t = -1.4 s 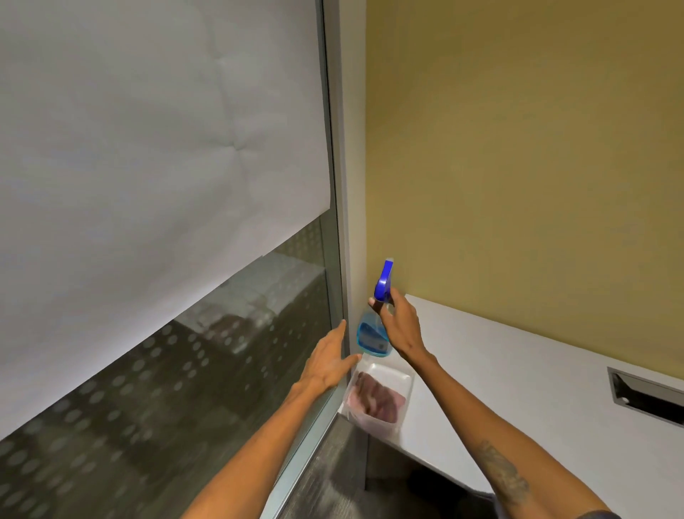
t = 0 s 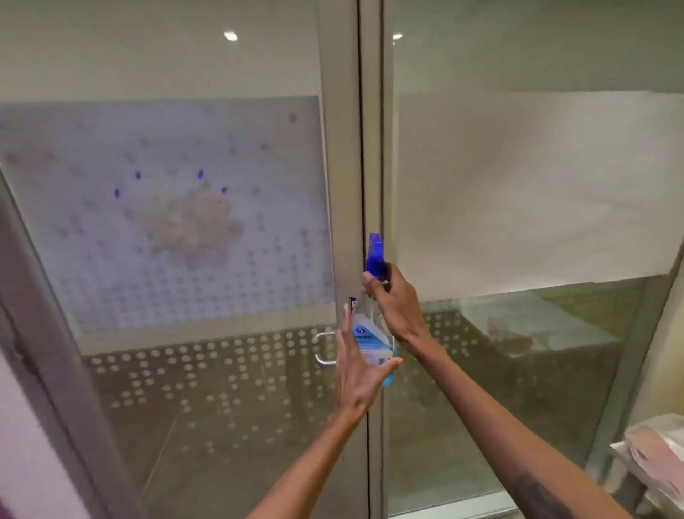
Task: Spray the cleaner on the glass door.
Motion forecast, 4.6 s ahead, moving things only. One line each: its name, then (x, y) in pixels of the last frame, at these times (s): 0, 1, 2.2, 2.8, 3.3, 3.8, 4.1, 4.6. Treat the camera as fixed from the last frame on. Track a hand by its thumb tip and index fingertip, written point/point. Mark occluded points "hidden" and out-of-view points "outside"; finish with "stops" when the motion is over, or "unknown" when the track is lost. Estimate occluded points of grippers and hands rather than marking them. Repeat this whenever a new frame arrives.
blue cleaner spray bottle: (372, 319) (185, 278) (186, 258) (161, 252) (108, 253) (87, 272) (99, 272) (141, 263)
left hand: (396, 358)/(339, 301) (225, 309)/(169, 260) (216, 286)/(199, 277) (192, 278)/(177, 268) (143, 283)/(126, 267) (114, 306)/(108, 283) (132, 305)/(122, 287) (184, 293)/(170, 280)
right hand: (361, 274)/(363, 276) (178, 215)/(190, 222) (183, 189)/(191, 205) (153, 188)/(160, 199) (96, 188)/(113, 205) (70, 208)/(77, 225) (86, 206)/(100, 222) (153, 193)/(160, 216)

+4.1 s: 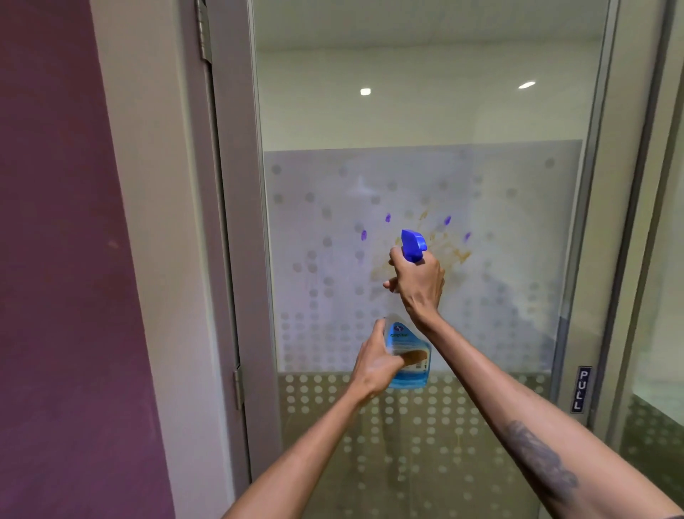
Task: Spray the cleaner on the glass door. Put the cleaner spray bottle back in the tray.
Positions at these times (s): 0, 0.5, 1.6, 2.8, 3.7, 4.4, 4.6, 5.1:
blue cleaner spray bottle: (407, 322) (471, 320) outside outside outside outside outside outside
left hand: (411, 358)/(395, 336) (485, 355)/(457, 335) outside outside outside outside outside outside
right hand: (397, 251)/(398, 267) (471, 242)/(469, 266) outside outside outside outside outside outside

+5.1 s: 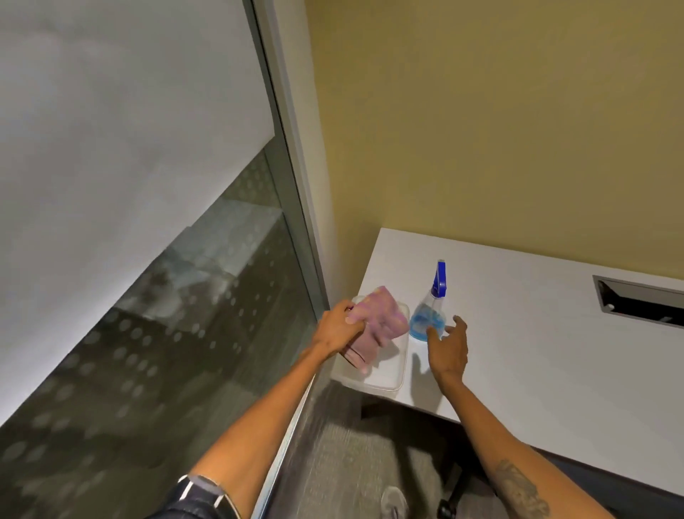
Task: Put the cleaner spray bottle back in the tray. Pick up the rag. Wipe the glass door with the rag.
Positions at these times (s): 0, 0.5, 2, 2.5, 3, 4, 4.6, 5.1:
pink and purple striped rag: (374, 325) (269, 439) hidden hidden hidden hidden hidden hidden
left hand: (362, 323)/(357, 314) (246, 435)/(248, 418) unknown
right hand: (426, 326)/(444, 320) (344, 392)/(316, 373) unknown

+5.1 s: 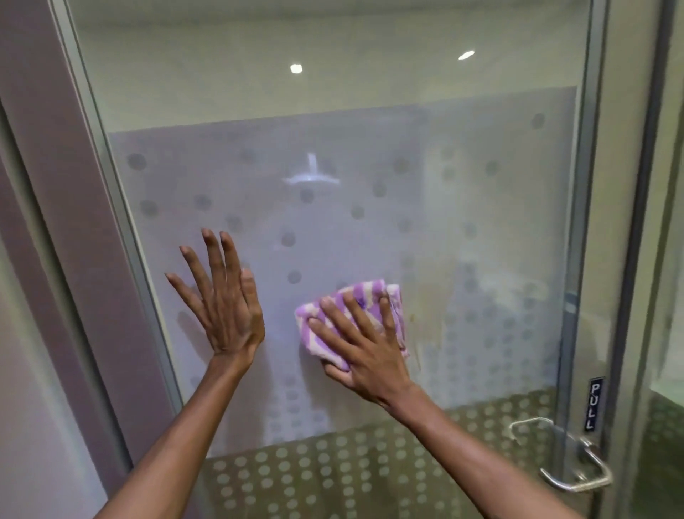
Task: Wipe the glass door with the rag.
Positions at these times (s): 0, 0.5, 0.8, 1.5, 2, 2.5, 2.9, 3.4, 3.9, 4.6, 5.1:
pink and purple striped rag: (351, 323) (424, 236) (404, 352) (361, 316) (537, 271) (377, 292) (325, 382) (507, 340) (412, 245) (510, 219) (460, 338)
left hand: (241, 270)/(214, 237) (252, 280)/(227, 249) (251, 281)/(226, 248) (251, 281)/(226, 250) (253, 281)/(228, 250) (254, 281)/(230, 251) (248, 284)/(228, 251) (231, 288)/(212, 259) (240, 283)/(218, 256) (254, 281)/(227, 253) (254, 281)/(227, 254)
right hand: (325, 351)/(318, 311) (374, 249)/(393, 209) (384, 385)/(373, 346) (341, 345)/(335, 306) (495, 274)/(520, 243) (337, 313)/(338, 276) (313, 405)/(294, 383) (475, 356)/(476, 322) (373, 274)/(374, 232) (468, 230)/(484, 190) (445, 352)/(439, 318)

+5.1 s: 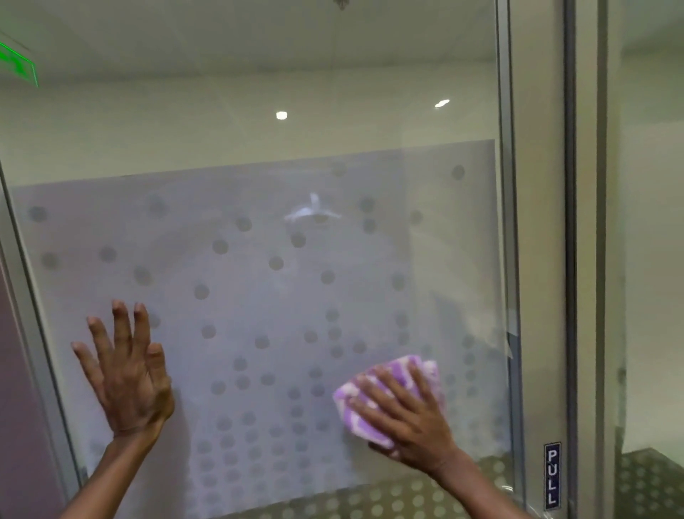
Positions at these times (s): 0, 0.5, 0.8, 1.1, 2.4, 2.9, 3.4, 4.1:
pink and purple striped rag: (387, 399) (480, 238) (344, 209) (170, 253) (361, 202) (94, 230) (137, 245) (393, 264)
right hand: (371, 415)/(364, 377) (444, 226)/(480, 195) (288, 213)/(314, 167) (133, 289)/(122, 236) (307, 198)/(331, 152) (27, 261)/(17, 199) (136, 312)/(111, 296) (362, 281)/(352, 255)

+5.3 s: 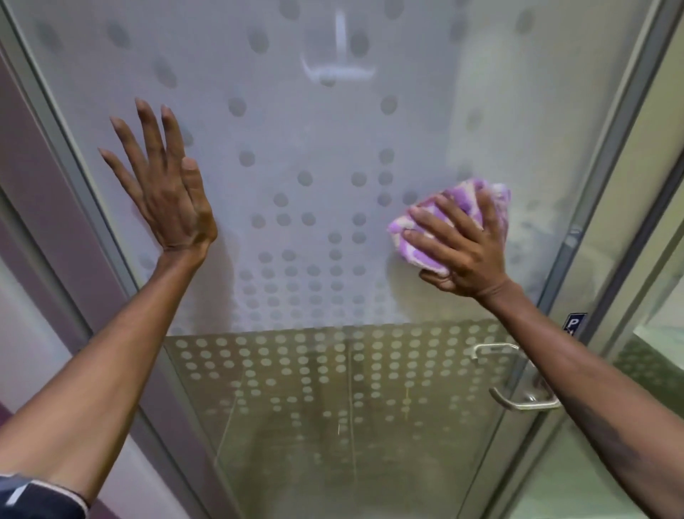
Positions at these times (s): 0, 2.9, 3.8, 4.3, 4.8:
pink and purple striped rag: (451, 224) (468, 312) (229, 348) (288, 350) (306, 308)
left hand: (182, 159)/(155, 111) (178, 160)/(148, 121) (185, 158)/(164, 116) (190, 159)/(163, 116) (210, 197)/(178, 152)
right hand: (417, 258)/(410, 217) (427, 309)/(455, 282) (244, 340)/(243, 308) (317, 316)/(316, 313) (339, 270)/(339, 260)

